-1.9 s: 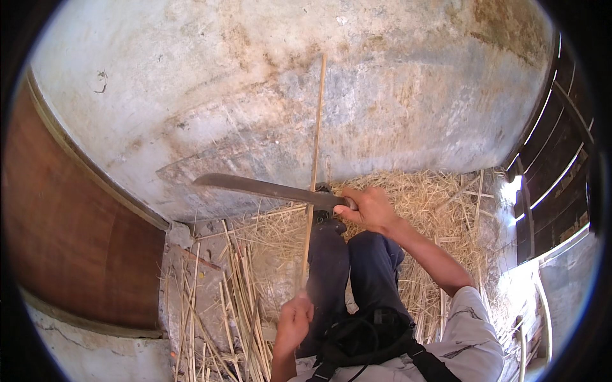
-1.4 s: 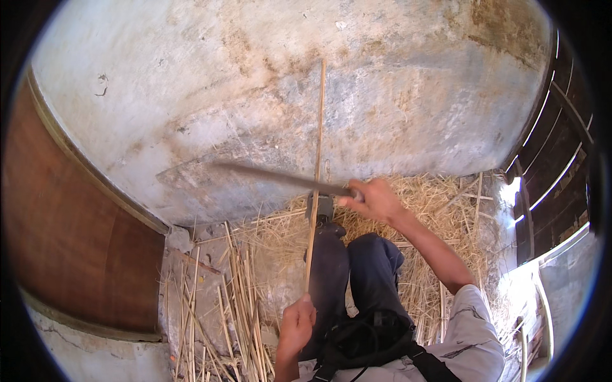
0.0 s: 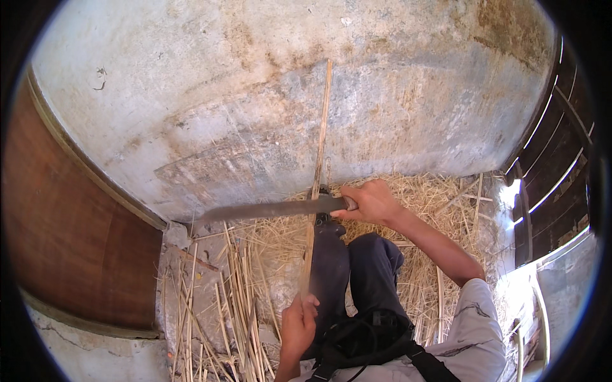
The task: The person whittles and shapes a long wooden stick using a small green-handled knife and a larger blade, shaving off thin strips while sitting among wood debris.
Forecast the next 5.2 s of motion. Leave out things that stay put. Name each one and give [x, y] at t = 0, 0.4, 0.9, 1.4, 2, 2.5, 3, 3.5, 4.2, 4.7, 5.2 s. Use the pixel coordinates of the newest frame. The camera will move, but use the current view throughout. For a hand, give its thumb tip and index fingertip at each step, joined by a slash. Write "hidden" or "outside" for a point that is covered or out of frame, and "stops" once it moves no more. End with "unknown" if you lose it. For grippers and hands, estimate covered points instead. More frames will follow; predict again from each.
long machete with wooden handle: [277, 208] [278, 198] [311, 131] [299, 137] [289, 192] [308, 134] [307, 136] [275, 196] [284, 181] [287, 164] [293, 165]
left hand: [308, 296]/[314, 302] [305, 296]/[310, 301] [307, 294]/[311, 300] [304, 294]/[312, 304] [306, 294]/[314, 306] [308, 296]/[316, 309] [305, 297]/[311, 300] [297, 297]/[299, 295] [298, 292]/[305, 290] [298, 291]/[310, 293] [301, 290]/[313, 294]
right hand: [336, 202]/[355, 194] [336, 203]/[350, 194] [342, 168]/[354, 170] [334, 182]/[343, 184] [339, 194]/[349, 184] [337, 179]/[346, 176] [342, 175]/[352, 177] [328, 202]/[344, 194] [336, 208]/[350, 198] [336, 198]/[345, 193] [341, 199]/[348, 193]

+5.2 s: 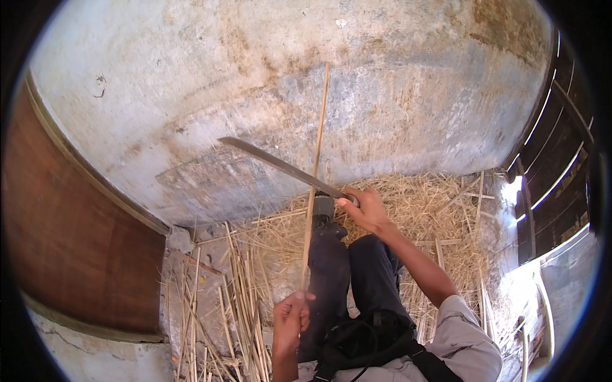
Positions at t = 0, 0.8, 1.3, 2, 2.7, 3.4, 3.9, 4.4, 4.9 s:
long machete with wooden handle: [290, 170] [287, 208] [276, 216] [272, 191] [266, 229] [251, 197] [245, 196] [276, 156] [253, 230]
long thin bamboo stick: [314, 183] [291, 191] [293, 202] [292, 201] [289, 201] [281, 205] stops
left hand: [300, 293]/[313, 298] [296, 303]/[308, 313] [311, 304]/[319, 319] [306, 306]/[314, 321] [302, 305]/[310, 321] [288, 307]/[294, 323] [295, 305]/[302, 320] stops
right hand: [338, 202]/[346, 196] [342, 225]/[356, 219] [336, 233]/[355, 226] [326, 209]/[340, 209] [318, 216]/[330, 208] [303, 211]/[322, 206] [314, 214]/[333, 213] [336, 204]/[347, 226] [320, 235]/[330, 229]

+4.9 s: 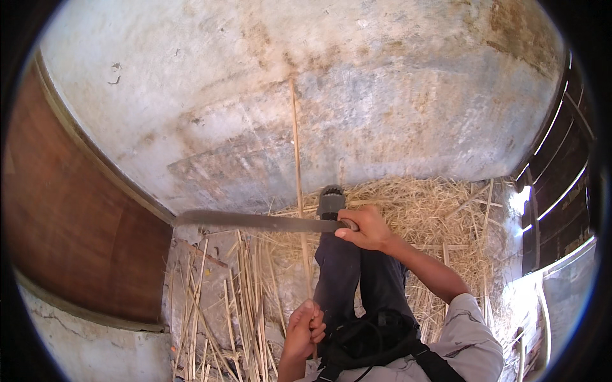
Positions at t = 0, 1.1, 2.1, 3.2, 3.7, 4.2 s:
long machete with wooden handle: [268, 223] [277, 198] [422, 124] [422, 149] [374, 142] [362, 145]
long thin bamboo stick: [300, 201] [300, 200] [386, 160] [353, 153] [219, 209] [254, 223]
left hand: [309, 301]/[315, 316] [310, 300]/[315, 315] [326, 297]/[322, 315] [317, 272]/[328, 286] [291, 225]/[301, 216] [297, 218]/[300, 214]
right hand: [335, 231]/[345, 226] [328, 201]/[342, 198] [389, 185]/[371, 188] [383, 192]/[372, 185] [360, 212]/[350, 204] [357, 219]/[353, 218]

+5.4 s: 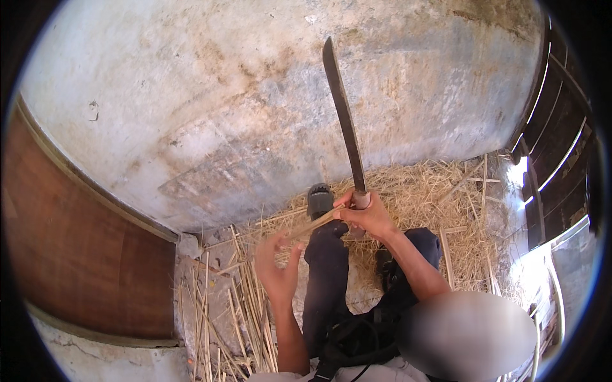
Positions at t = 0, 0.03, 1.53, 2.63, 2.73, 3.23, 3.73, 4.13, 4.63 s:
long machete with wooden handle: [348, 132] [346, 132] [298, 215] [479, 177] [493, 172] [466, 177] [482, 189] [531, 219] [519, 243]
long thin bamboo stick: [298, 232] [298, 234] [286, 231] [417, 156] [441, 152] [426, 165] [436, 162] [470, 145] [520, 131]
left hand: [295, 243]/[283, 233] [298, 241]/[288, 230] [295, 239]/[286, 235] [427, 184]/[421, 145] [417, 185]/[405, 132] [392, 188]/[392, 180] [398, 162]/[408, 147] [421, 135]/[424, 120] [468, 101]/[466, 73]
right hand: [335, 214]/[338, 207] [335, 215]/[338, 208] [327, 265]/[328, 281] [435, 280]/[408, 278] [447, 271]/[421, 273] [452, 253]/[434, 265] [449, 267]/[437, 280] [476, 269]/[458, 279] [469, 246]/[458, 256]

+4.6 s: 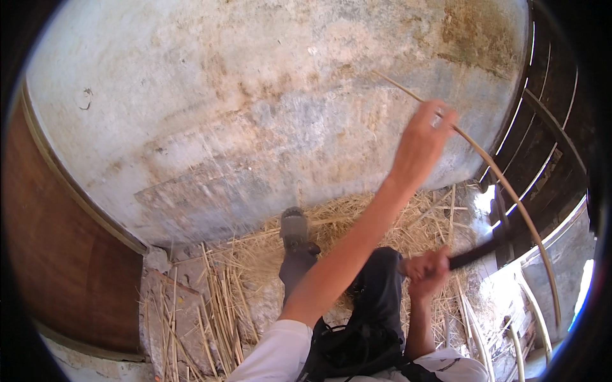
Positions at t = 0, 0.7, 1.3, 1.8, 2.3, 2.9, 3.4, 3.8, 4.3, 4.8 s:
long machete with wooden handle: [488, 248] [508, 234] [430, 179] [448, 174] [388, 216] [414, 264] [424, 249] [420, 256] [410, 259] [405, 242]
long thin bamboo stick: [486, 158] [487, 162] [426, 164] [438, 162] [385, 202] [417, 241] [432, 208] [427, 215] [409, 220] [404, 219]
left hand: [443, 135]/[444, 112] [326, 235]/[317, 222] [329, 229]/[316, 217] [333, 234]/[321, 219] [327, 234]/[316, 223] [333, 236]/[322, 224] [331, 235]/[320, 223] [359, 229]/[341, 203] [415, 197]/[415, 189] [405, 195]/[403, 194]
right hand: [443, 255]/[434, 265] [483, 236]/[471, 245] [406, 201]/[402, 211] [433, 215]/[432, 224] [387, 249]/[388, 260] [411, 285]/[410, 293] [415, 269]/[414, 276] [411, 277]/[411, 285] [402, 283]/[402, 290] [398, 267]/[398, 278]

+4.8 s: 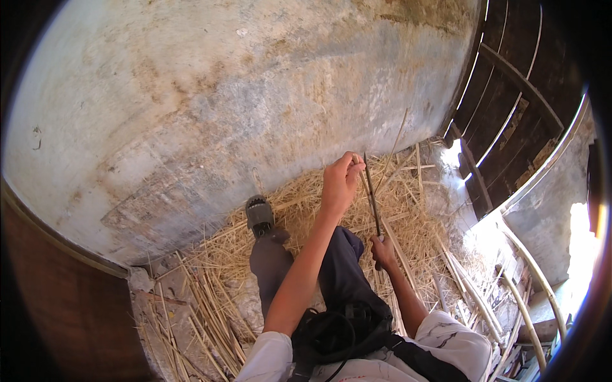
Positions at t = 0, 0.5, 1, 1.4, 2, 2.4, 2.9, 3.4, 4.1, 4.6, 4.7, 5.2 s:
long machete with wooden handle: [375, 210] [371, 212] [376, 229] [369, 221] [375, 202] [397, 160] [405, 142] [316, 174] [244, 257] [252, 214] [246, 220] [243, 257]
long thin bamboo stick: [366, 189] [356, 188] [352, 190] [345, 189] [309, 220] [305, 229] [290, 236] [309, 183] [299, 177] [287, 181] [284, 180] [291, 183]
left hand: [362, 164]/[360, 164] [342, 164]/[340, 166] [338, 170]/[337, 171] [327, 172]/[327, 173] [244, 222]/[253, 219] [194, 281]/[200, 271] [236, 299]/[210, 284] [267, 284]/[272, 283] [271, 288]/[276, 282] [272, 293]/[281, 291] [271, 292]/[280, 290] [271, 293]/[275, 287]
right hand: [372, 237]/[375, 248] [369, 237]/[372, 247] [372, 245]/[374, 251] [366, 245]/[367, 253] [367, 227]/[366, 238] [359, 192]/[371, 202] [346, 187]/[365, 196] [334, 217]/[343, 219] [322, 231]/[320, 227] [323, 228]/[322, 224] [322, 233]/[320, 229] [317, 238]/[317, 233]

